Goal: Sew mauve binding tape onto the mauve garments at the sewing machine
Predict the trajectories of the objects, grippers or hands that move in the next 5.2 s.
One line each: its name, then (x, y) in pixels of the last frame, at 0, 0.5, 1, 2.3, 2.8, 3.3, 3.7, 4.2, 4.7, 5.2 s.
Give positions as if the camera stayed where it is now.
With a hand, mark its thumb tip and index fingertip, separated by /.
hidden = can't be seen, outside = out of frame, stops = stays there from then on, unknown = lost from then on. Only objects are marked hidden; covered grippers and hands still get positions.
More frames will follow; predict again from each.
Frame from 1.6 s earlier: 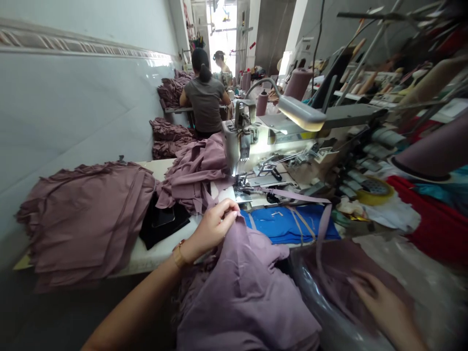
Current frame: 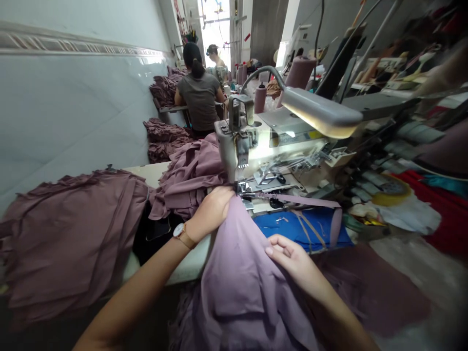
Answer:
mauve garment: (241, 268) (245, 262) (242, 254) (229, 234) (219, 204) (212, 190) (209, 185) (203, 179) (209, 204) (216, 230)
left hand: (231, 201)/(239, 195) (243, 278)/(271, 313) (231, 277)/(227, 293) (215, 195)/(215, 162) (212, 166)/(214, 135) (217, 151)/(220, 146) (189, 183)/(190, 184) (189, 144)/(189, 146) unknown
right hand: (266, 249)/(267, 253) (297, 299)/(281, 298) (296, 332)/(281, 312) (267, 271)/(260, 261) (256, 241)/(250, 241) (248, 224)/(244, 222) (248, 224)/(245, 219) (246, 213)/(239, 207) (239, 222)/(236, 229) (235, 234)/(235, 235)

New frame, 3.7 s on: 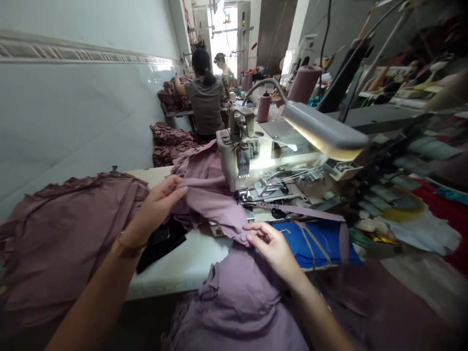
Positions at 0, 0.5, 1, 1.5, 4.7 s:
mauve garment: (208, 193) (203, 187) (208, 211) (215, 239) (228, 258)
left hand: (188, 190)/(189, 191) (189, 151)/(190, 153) unknown
right hand: (248, 235)/(245, 229) (246, 223)/(239, 215) (238, 232)/(235, 239) (233, 245)/(234, 245) outside/(259, 336)

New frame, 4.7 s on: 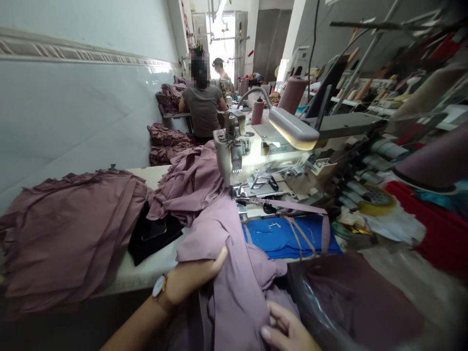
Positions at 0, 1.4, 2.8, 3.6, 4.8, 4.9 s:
mauve garment: (223, 249) (218, 215) (210, 219) (216, 227) (211, 206) (212, 201)
left hand: (216, 252)/(225, 249) (210, 180)/(218, 168) (199, 200)/(202, 200) (212, 206)/(218, 203) (208, 167)/(207, 173) (206, 172)/(209, 169)
right hand: (262, 331)/(250, 319) (240, 228)/(238, 225) (242, 259)/(221, 267) (253, 239)/(254, 239) (248, 235)/(246, 237) (243, 227)/(242, 226)

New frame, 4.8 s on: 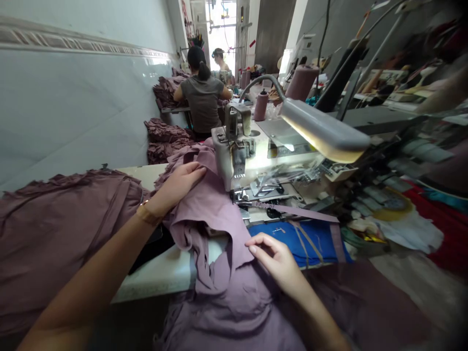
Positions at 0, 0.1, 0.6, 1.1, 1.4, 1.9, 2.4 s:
mauve garment: (210, 213) (211, 206) (202, 196) (205, 194) (202, 192) (200, 184) (200, 180)
left hand: (207, 169)/(205, 175) (204, 174)/(207, 171) (231, 230)/(232, 224) (221, 226)/(235, 220) (224, 226)/(235, 222) (224, 210)/(234, 206) (204, 204)/(204, 198)
right hand: (251, 245)/(248, 247) (245, 236)/(244, 233) (275, 229)/(274, 224) (297, 251)/(294, 246) (243, 228)/(247, 231) (242, 222)/(234, 214) (333, 237)/(339, 234)

